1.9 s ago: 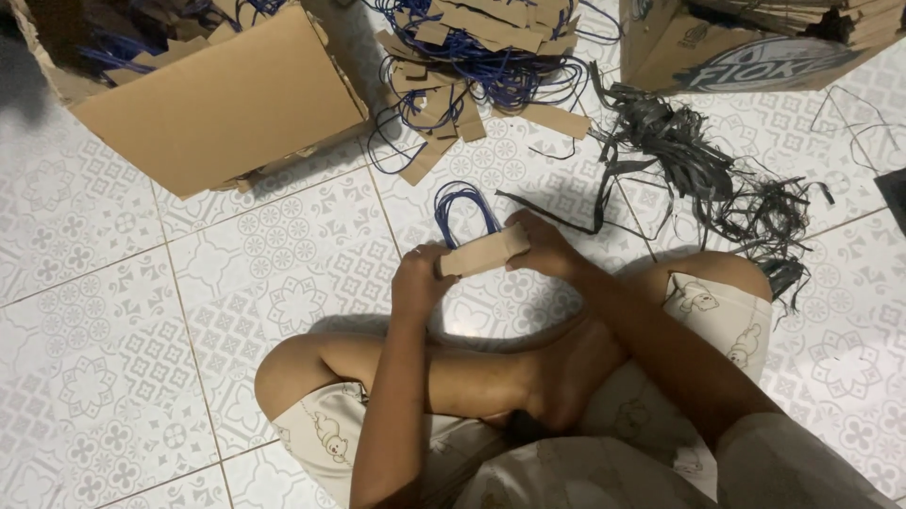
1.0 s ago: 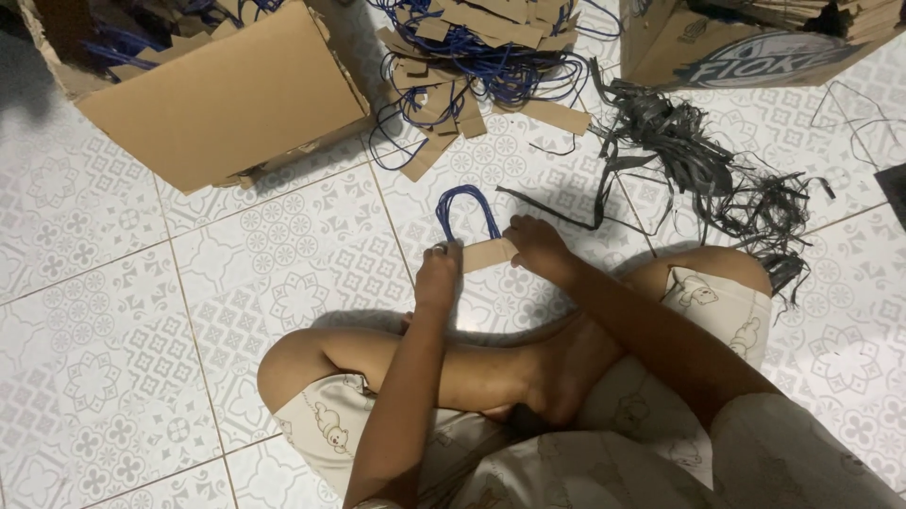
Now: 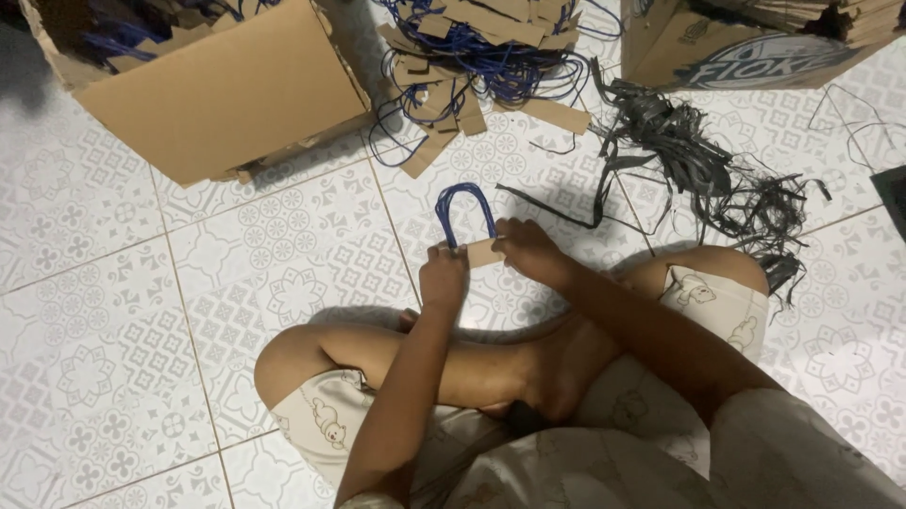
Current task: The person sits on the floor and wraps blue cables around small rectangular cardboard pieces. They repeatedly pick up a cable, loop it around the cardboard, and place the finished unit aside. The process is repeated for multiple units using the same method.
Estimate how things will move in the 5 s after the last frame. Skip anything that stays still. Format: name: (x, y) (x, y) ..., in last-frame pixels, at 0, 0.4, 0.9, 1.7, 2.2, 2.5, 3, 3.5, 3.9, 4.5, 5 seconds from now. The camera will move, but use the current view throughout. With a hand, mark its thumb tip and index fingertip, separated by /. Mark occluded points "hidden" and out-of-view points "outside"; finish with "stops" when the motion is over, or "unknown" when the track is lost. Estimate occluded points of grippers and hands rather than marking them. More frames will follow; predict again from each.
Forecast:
left hand: (462, 268)/(462, 250) (454, 265)/(462, 249) (450, 256)/(432, 234) (456, 288)/(435, 247) (439, 266)/(438, 255) (443, 273)/(437, 255) (454, 279)/(440, 248) (468, 281)/(445, 229) (490, 288)/(483, 247) (490, 279)/(489, 240) (509, 263)/(488, 227)
right hand: (507, 262)/(496, 251) (511, 261)/(495, 249) (527, 213)/(527, 213) (508, 251)/(513, 219) (517, 258)/(507, 233) (515, 259)/(507, 235) (514, 259)/(505, 235) (511, 257)/(502, 228) (512, 250)/(499, 249) (497, 232)/(496, 235) (460, 154)/(457, 144)

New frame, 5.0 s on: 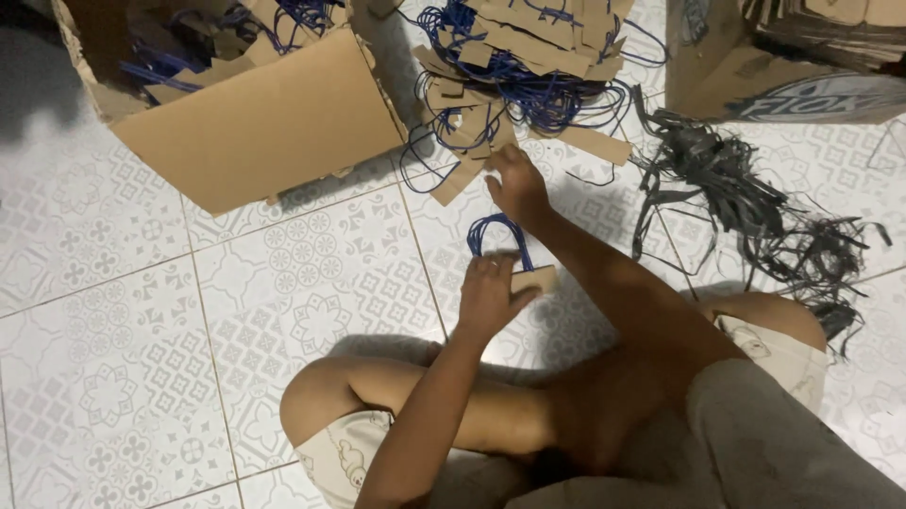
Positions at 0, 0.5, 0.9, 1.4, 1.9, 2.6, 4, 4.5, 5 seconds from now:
cardboard strip with blue cord loop: hidden hidden (477, 154) (508, 237) (465, 244) (412, 243) (512, 288) stops
cardboard strip with blue cord loop: hidden hidden hidden (463, 200) (422, 205) (362, 233) (400, 264) stops
left hand: (538, 297)/(517, 258) (497, 232)/(491, 219) (473, 222)/(441, 200) (472, 249)/(454, 220) (407, 259)/(369, 217) (316, 256)/(315, 233) (492, 314)/(470, 261) (475, 299)/(467, 274) (485, 307)/(468, 278)
right hand: (489, 180)/(487, 170) (477, 151)/(464, 134) (507, 161)/(497, 155) (544, 229)/(544, 220) (491, 249)/(500, 230) (443, 232)/(452, 201) (545, 271)/(548, 263) (544, 312)/(532, 267) (542, 298)/(530, 262)

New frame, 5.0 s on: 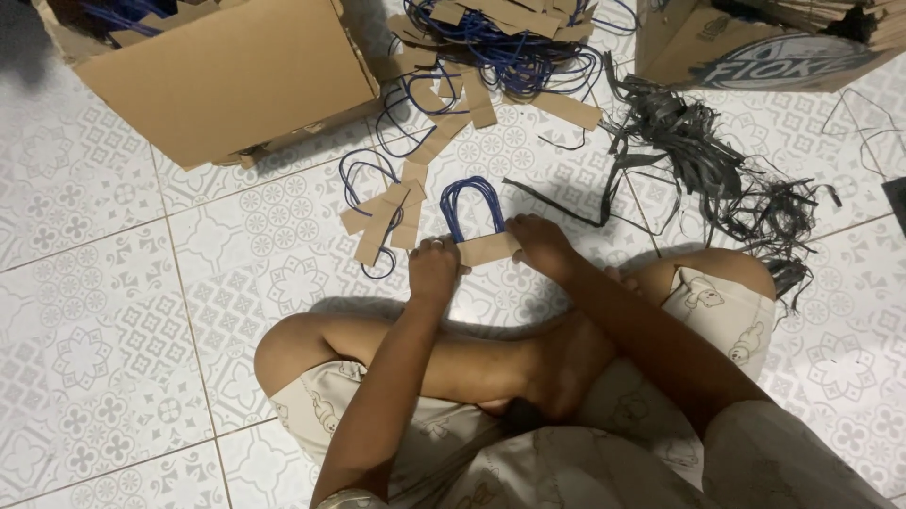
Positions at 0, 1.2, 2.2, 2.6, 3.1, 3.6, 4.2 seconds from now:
left hand: (463, 268)/(446, 240) (453, 299)/(454, 270) (458, 275)/(444, 228) (463, 274)/(445, 244) (467, 277)/(447, 238) (439, 274)/(434, 245) (448, 273)/(442, 240)
right hand: (517, 258)/(506, 224) (530, 260)/(513, 248) (520, 264)/(513, 227) (521, 261)/(512, 230) (517, 266)/(517, 222) stops

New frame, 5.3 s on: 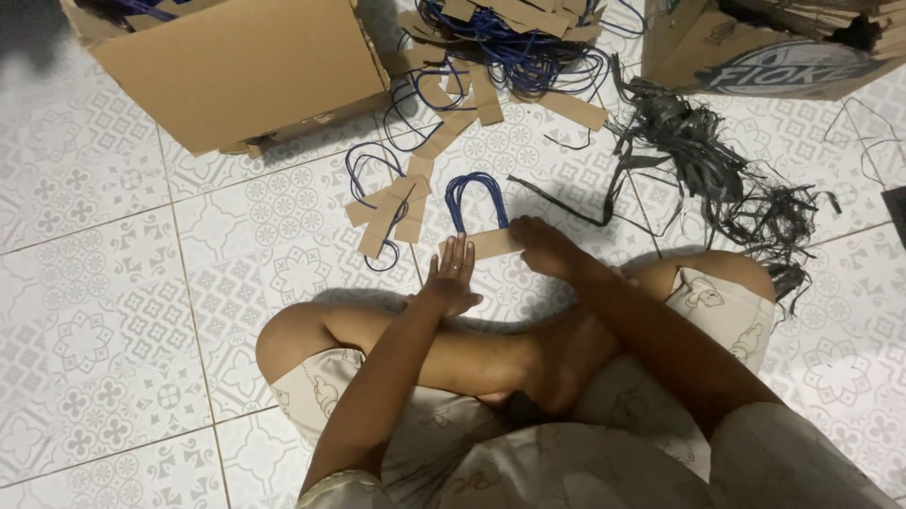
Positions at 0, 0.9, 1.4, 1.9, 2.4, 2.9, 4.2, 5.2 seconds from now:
stack of cardboard strips with blue cord loops: (486, 242) (500, 214) stops
cardboard strip with blue cord loop: (488, 245) (501, 223) stops
cardboard strip with blue cord loop: (382, 219) (388, 213) (434, 223) (471, 210) (472, 212) (453, 232) stops
left hand: (481, 295)/(469, 245) (406, 240)/(376, 212) (436, 220)/(419, 205) (490, 238)/(476, 219) (484, 230)/(477, 222) (467, 211)/(471, 228) (477, 215)/(470, 226) (471, 211)/(465, 222)
right hand: (525, 252)/(513, 231) (512, 230)/(516, 217) (499, 230)/(501, 211) (517, 214)/(504, 220) (532, 206)/(530, 204) (540, 202)/(530, 192) (492, 214)/(496, 203) (498, 210)/(493, 217)

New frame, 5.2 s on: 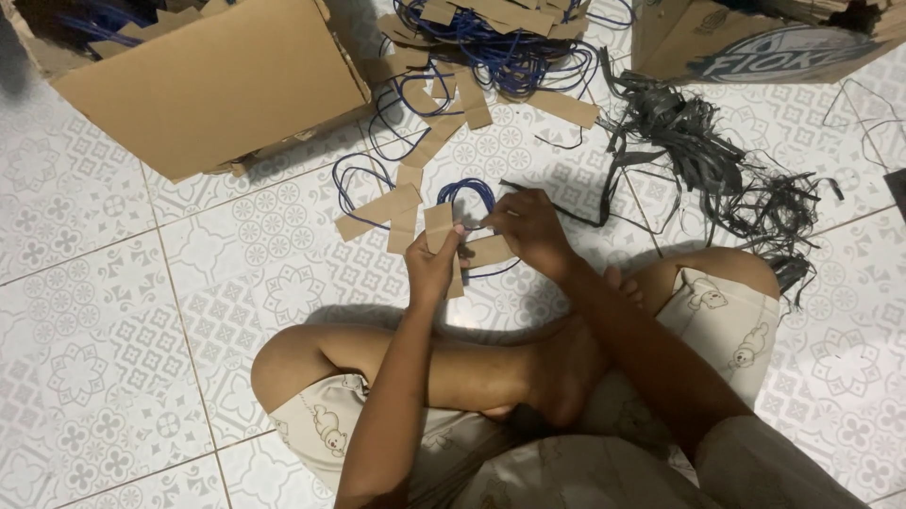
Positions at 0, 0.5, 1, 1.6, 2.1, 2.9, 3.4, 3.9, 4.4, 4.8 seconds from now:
cardboard strip with blue cord loop: (444, 250) (444, 250) (438, 247) (463, 245) (462, 251) (462, 256) (459, 244) (477, 253) (480, 254) (483, 244)
left hand: (462, 225)/(457, 235) (450, 222)/(449, 226) (426, 216)/(428, 209) (456, 231)/(457, 210) (454, 227)/(459, 211) (459, 226)/(467, 224) (446, 223)/(443, 205) (455, 244)/(448, 231) (464, 250)/(457, 239) (467, 249)/(460, 235)
right hand: (489, 223)/(485, 230) (506, 210)/(501, 206) (510, 225)/(507, 212) (511, 224)/(505, 209) (533, 196)/(526, 188) (521, 204)/(519, 180) (497, 246)/(498, 234) (509, 238)/(506, 229) (517, 235)/(510, 229) (503, 237)/(506, 231)

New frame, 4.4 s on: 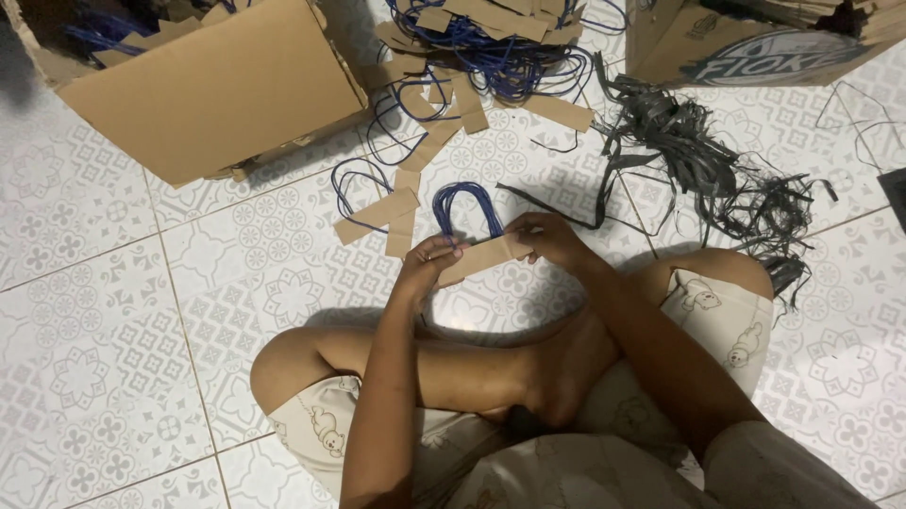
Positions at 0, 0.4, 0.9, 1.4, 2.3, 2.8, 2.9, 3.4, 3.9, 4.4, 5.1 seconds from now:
stack of cardboard strips with blue cord loops: (480, 254) (480, 254) (480, 254) (482, 253) (485, 254) (487, 249) (487, 249) (485, 254) (484, 257) (480, 252) (463, 274)
left hand: (463, 252)/(457, 241) (466, 250)/(459, 237) (459, 246)/(459, 241) (456, 249)/(440, 240) (449, 270)/(440, 247) (475, 287)/(437, 239) (474, 287)/(437, 241) (454, 281)/(441, 244) (460, 279)/(445, 251) (497, 292)/(485, 244) (412, 227)/(402, 211)
right hand: (515, 237)/(508, 231) (501, 238)/(504, 233) (501, 237)/(502, 233) (503, 264)/(496, 233) (515, 265)/(514, 226) (534, 244)/(521, 230) (534, 246)/(522, 231) (525, 266)/(508, 223) (524, 258)/(511, 230) (509, 268)/(494, 251) (504, 238)/(504, 235)

